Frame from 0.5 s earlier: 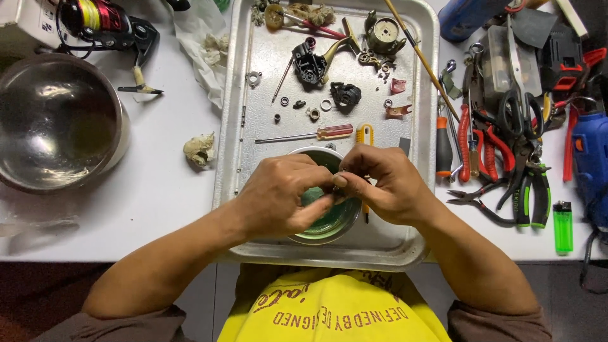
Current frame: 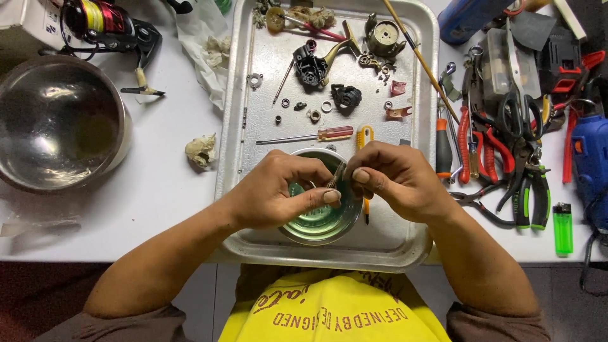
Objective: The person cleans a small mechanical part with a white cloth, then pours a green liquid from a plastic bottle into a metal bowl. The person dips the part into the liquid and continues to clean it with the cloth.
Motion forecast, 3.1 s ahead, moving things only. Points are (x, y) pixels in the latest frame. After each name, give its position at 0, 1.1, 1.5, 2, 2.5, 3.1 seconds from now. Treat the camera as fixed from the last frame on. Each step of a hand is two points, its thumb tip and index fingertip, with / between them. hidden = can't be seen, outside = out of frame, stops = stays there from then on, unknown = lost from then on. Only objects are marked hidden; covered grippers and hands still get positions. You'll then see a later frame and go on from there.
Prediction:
small metal reel part: (335, 178) (338, 187) (338, 189) (338, 189) (342, 187) (344, 191)
left hand: (337, 194)/(337, 195) (337, 193)/(339, 190) (336, 198)/(339, 196) (334, 201)/(337, 199) (336, 201)/(335, 200) (337, 211)/(335, 203)
right hand: (357, 172)/(347, 176) (344, 175)/(341, 183) (344, 180)/(338, 184) (345, 183)/(337, 186) (339, 190)/(338, 190) (345, 202)/(342, 187)

